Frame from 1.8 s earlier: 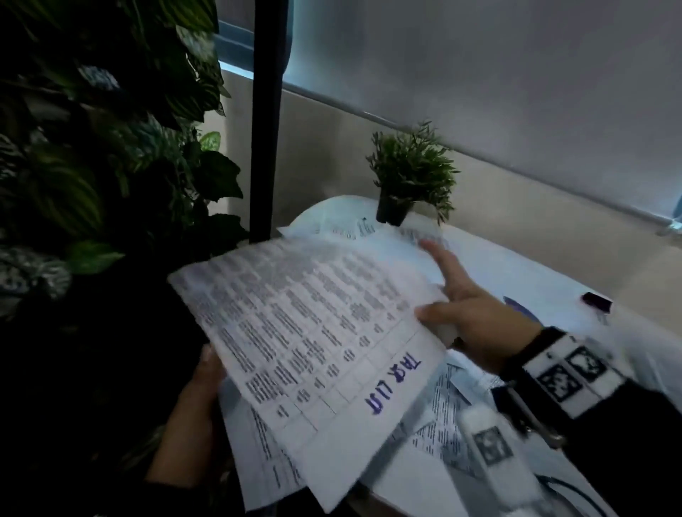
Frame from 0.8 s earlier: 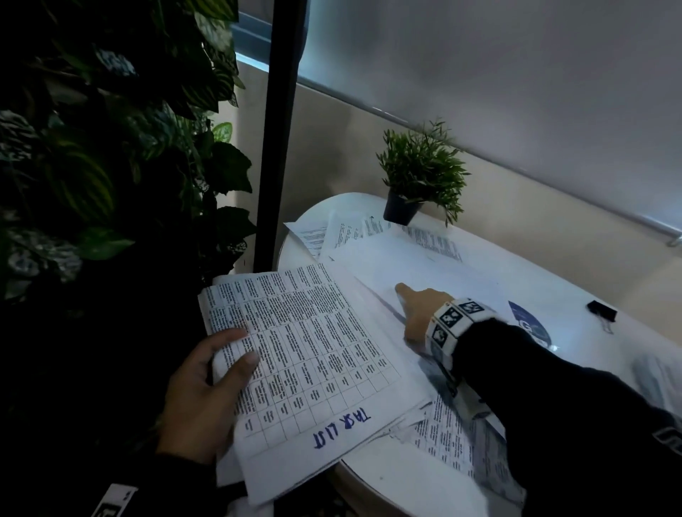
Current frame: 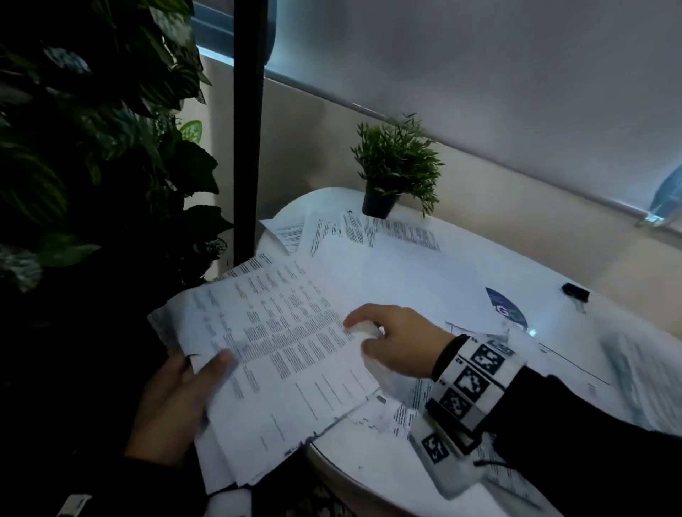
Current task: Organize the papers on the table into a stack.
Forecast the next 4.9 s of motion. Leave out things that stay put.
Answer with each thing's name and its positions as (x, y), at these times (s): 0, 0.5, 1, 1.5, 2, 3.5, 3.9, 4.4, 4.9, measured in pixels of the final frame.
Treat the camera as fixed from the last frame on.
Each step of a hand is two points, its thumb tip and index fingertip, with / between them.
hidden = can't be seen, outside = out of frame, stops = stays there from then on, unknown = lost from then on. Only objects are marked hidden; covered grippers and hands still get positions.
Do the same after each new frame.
stack of printed papers: (266, 368) (246, 350) (286, 377) (288, 370) (292, 371) (290, 367) (289, 371) (292, 380) (294, 370)
sheet with sparse printed table: (275, 357) (253, 344) (290, 366) hidden hidden hidden hidden hidden hidden
sheet with blue dialog screenshot: (373, 279) (368, 285) (381, 230) (296, 359) (293, 360) hidden hidden hidden hidden
sheet marked HR: hidden hidden hidden (418, 273) (416, 234) (293, 371) (291, 373) (292, 382) (292, 375)
sheet with printed table: hidden hidden hidden hidden hidden (423, 274) (423, 274) (436, 280) (468, 253)
left hand: (229, 340)/(229, 328) (220, 362)/(201, 313) (220, 347)/(239, 333) (235, 360)/(221, 328) (226, 372)/(229, 325) (238, 352)/(235, 331) (244, 359)/(239, 331) stops
right hand: (367, 336)/(343, 316) (418, 346)/(389, 304) (433, 242)/(448, 194) (399, 314)/(386, 275) (443, 223)/(435, 216) (443, 332)/(437, 298) (453, 336)/(445, 314) (452, 315)/(459, 315) (504, 238)/(472, 238)

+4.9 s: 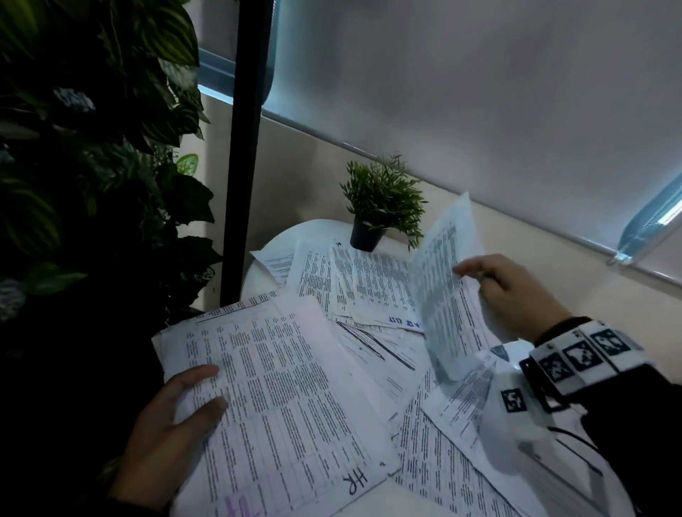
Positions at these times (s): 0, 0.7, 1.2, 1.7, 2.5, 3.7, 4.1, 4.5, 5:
stack of printed papers: (277, 405) (285, 396) (267, 361) (272, 386) (279, 421) (232, 383) (265, 381) (266, 382) (269, 387)
sheet marked HR: (275, 410) hidden hidden hidden (357, 491) hidden (344, 444) (346, 446) (344, 456)
sheet with printed table: (450, 288) (285, 398) (266, 371) (273, 394) hidden hidden hidden hidden hidden
sheet marked TASK LIST: (382, 288) (382, 288) (388, 287) (422, 267) (279, 407) hidden hidden hidden hidden
sheet with printed table: hidden hidden hidden hidden (384, 296) (251, 330) (264, 366) (266, 366) (270, 375)
few sheets with printed tables: (315, 274) (315, 274) (315, 274) (315, 274) (315, 274) (315, 274) (315, 274) (337, 283) (414, 252)
left hand: (227, 396)/(225, 366) (237, 396)/(200, 346) (218, 390)/(204, 335) (236, 410)/(226, 375) (232, 397)/(202, 352) (189, 360)/(194, 358) (214, 390)/(164, 325) (214, 395)/(180, 339) (218, 391)/(218, 356)
right hand: (482, 276)/(452, 275) (362, 347)/(362, 332) (402, 309)/(441, 298) (457, 282)/(469, 284) (338, 381)/(348, 378) (230, 431)/(191, 399) (351, 309)/(391, 307) (373, 304)/(385, 299) (462, 283)/(457, 279)

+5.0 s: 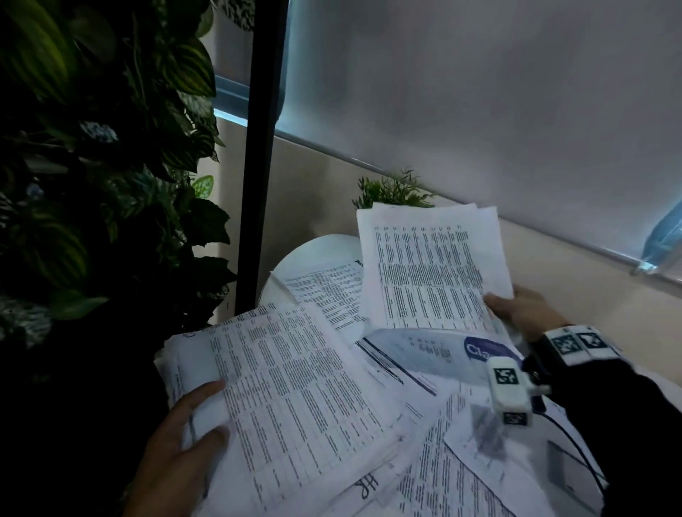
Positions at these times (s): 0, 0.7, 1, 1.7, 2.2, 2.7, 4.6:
stack of printed papers: (286, 410) (286, 421) (289, 406) (286, 437) (291, 464) (470, 283) hidden
sheet marked HR: (364, 485) (373, 494) (373, 499) (375, 512) hidden hidden hidden
few sheets with printed tables: (432, 272) (286, 415) (282, 394) (293, 421) (250, 354) (608, 227) hidden
sheet marked ADMIN: (328, 293) (344, 295) (342, 298) (429, 290) (310, 472) (466, 340) outside
form with black bars: (400, 373) (400, 373) (400, 373) (400, 373) (400, 373) (400, 373) (359, 386)
left hand: (235, 415)/(235, 379) (243, 417)/(227, 374) (246, 419)/(234, 378) (245, 427)/(242, 403) (257, 430)/(208, 367) (398, 291)/(379, 245) (343, 386)/(304, 361)
right hand: (480, 300)/(475, 295) (379, 315)/(391, 323) (387, 305)/(396, 307) (474, 250)/(466, 253) (359, 371)/(360, 333) (543, 340)/(541, 305) (615, 506)/(582, 464)

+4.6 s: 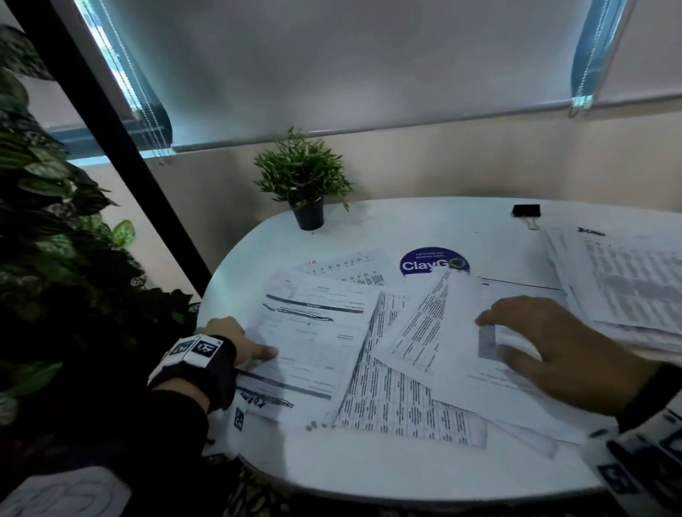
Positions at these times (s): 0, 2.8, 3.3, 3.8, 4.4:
papers with gray screenshot: (511, 352) hidden hidden hidden (641, 395)
few sheets with printed tables: (346, 269) hidden hidden hidden (502, 366)

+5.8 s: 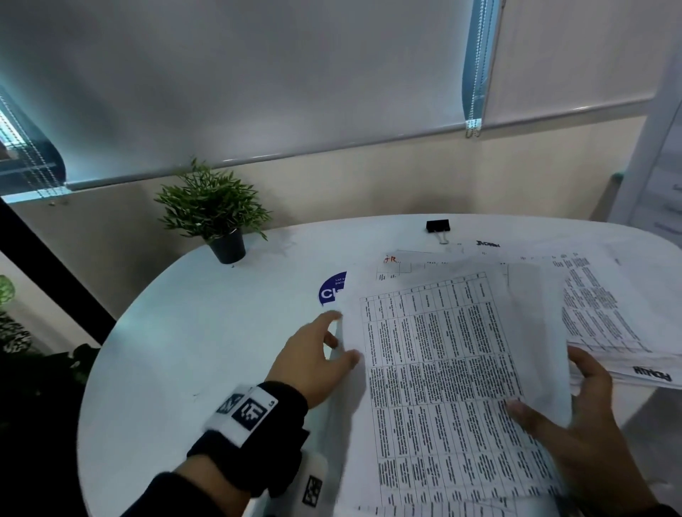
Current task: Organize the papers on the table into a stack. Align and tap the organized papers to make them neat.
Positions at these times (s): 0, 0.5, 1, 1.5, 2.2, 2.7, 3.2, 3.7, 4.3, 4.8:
few sheets with printed tables: (442, 389) (445, 393) (448, 385) (447, 388) (466, 371) (441, 298) (429, 315) (559, 295) (567, 301) hidden
thick pile of papers: (607, 320) (607, 320) (607, 320) (607, 320) (607, 320) (607, 320) (607, 320) (607, 320) (630, 279) (623, 278)
left hand: (360, 346)/(345, 306) (379, 351)/(349, 302) (372, 347)/(347, 320) (352, 316)/(342, 324) (418, 362)/(375, 274) (349, 297)/(325, 259) (366, 281)/(350, 262) (451, 274)/(437, 270) (508, 275)/(452, 301) (518, 301)/(468, 294)
right hand: (504, 407)/(554, 351) (507, 406)/(554, 349) (512, 405)/(557, 347) (510, 404)/(562, 353) (522, 414)/(522, 362) (523, 336)/(537, 287) (512, 324)/(522, 289) (662, 280)/(633, 253) (619, 276)/outside (617, 306)/(624, 298)

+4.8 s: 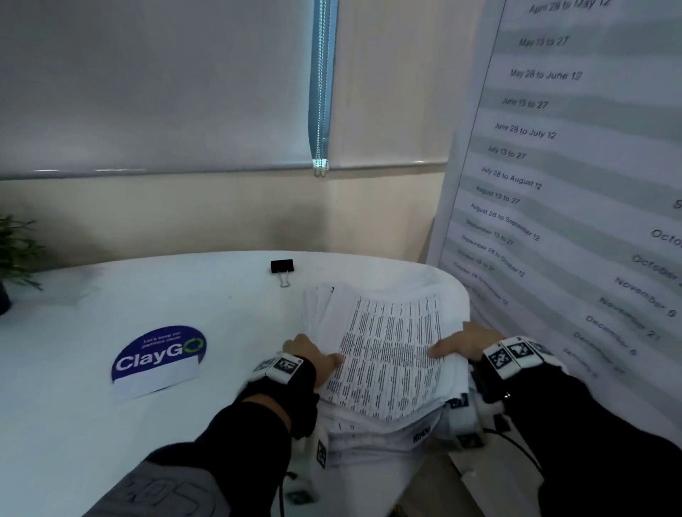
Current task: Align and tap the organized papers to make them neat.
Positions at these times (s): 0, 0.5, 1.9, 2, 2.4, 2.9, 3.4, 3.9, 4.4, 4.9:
thick pile of papers: (386, 362) (99, 345) hidden hidden hidden hidden hidden hidden hidden hidden
left hand: (342, 352)/(302, 344) (187, 331)/(196, 291) outside outside outside outside outside outside outside outside
right hand: (414, 355)/(425, 340) (343, 309)/(348, 236) (73, 418)/(83, 364) (61, 423)/(100, 348) (60, 451)/(116, 357) outside/(54, 471) (46, 504)/(96, 399) (16, 500)/(94, 386) (44, 439)/(113, 344) (117, 461)/(161, 372)

